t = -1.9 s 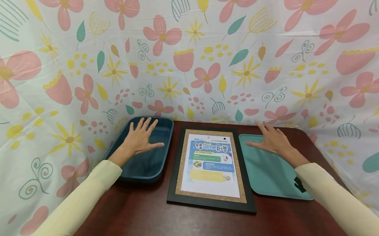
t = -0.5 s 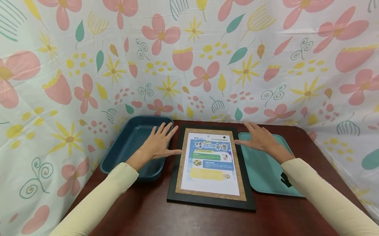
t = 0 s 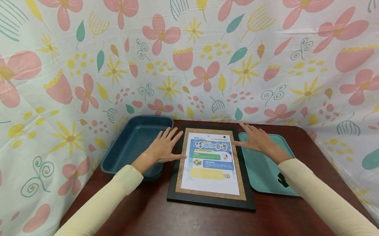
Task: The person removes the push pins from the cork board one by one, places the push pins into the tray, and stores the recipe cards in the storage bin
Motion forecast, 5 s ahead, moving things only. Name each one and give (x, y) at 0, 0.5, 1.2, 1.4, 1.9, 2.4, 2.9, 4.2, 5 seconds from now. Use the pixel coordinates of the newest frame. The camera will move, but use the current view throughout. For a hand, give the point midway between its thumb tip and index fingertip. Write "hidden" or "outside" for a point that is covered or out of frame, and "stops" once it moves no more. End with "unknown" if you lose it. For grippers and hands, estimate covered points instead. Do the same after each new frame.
right hand: (243, 133) (241, 134) (239, 136) (237, 136) (233, 137) (228, 137) (223, 137) (216, 138) (214, 137)

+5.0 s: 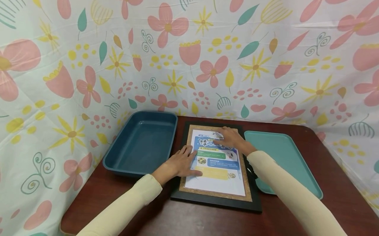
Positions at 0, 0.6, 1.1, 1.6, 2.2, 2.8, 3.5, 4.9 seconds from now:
white push pin: (214, 133) (214, 133) (214, 133) (213, 133) (213, 133) (214, 133) (214, 132) (227, 128)
right hand: (220, 136) (219, 135) (219, 134) (219, 134) (220, 134) (220, 134) (221, 134) (234, 128)

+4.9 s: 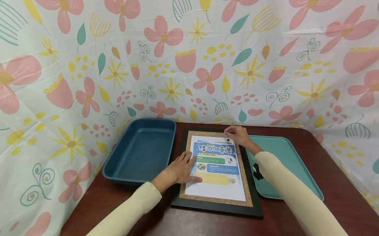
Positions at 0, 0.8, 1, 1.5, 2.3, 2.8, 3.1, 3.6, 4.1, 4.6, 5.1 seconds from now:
white push pin: (224, 132) (237, 133) (239, 135) (243, 137) (244, 139) (245, 139) (245, 139) hidden hidden hidden hidden
right hand: (231, 132) (244, 134) (246, 134) (251, 137) (253, 139) (253, 139) (252, 139) (250, 138) (245, 138) (240, 139) (236, 140)

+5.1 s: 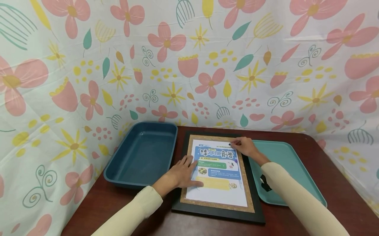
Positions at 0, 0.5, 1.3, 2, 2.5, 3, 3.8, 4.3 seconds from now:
black push pin: (230, 144) (230, 144) (230, 144) (230, 144) (231, 144) (231, 144) (231, 144) (237, 143)

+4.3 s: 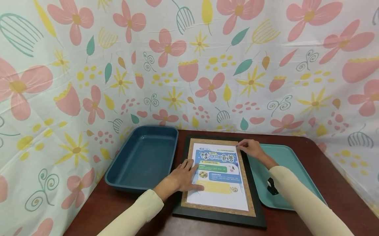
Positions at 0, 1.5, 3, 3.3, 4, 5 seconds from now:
black push pin: (237, 146) (249, 153) stops
right hand: (244, 146) (256, 153) (257, 153) (254, 154) (249, 159) (243, 165)

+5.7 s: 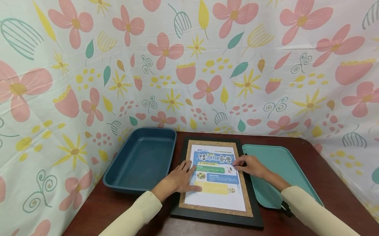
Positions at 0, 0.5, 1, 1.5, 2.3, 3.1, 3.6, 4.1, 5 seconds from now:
white push pin: (233, 165) (233, 165) (233, 165) (233, 165) (234, 165) (240, 159) (246, 158) stops
right hand: (240, 167) (241, 167) (241, 167) (241, 168) (241, 166) (247, 161) (253, 158) stops

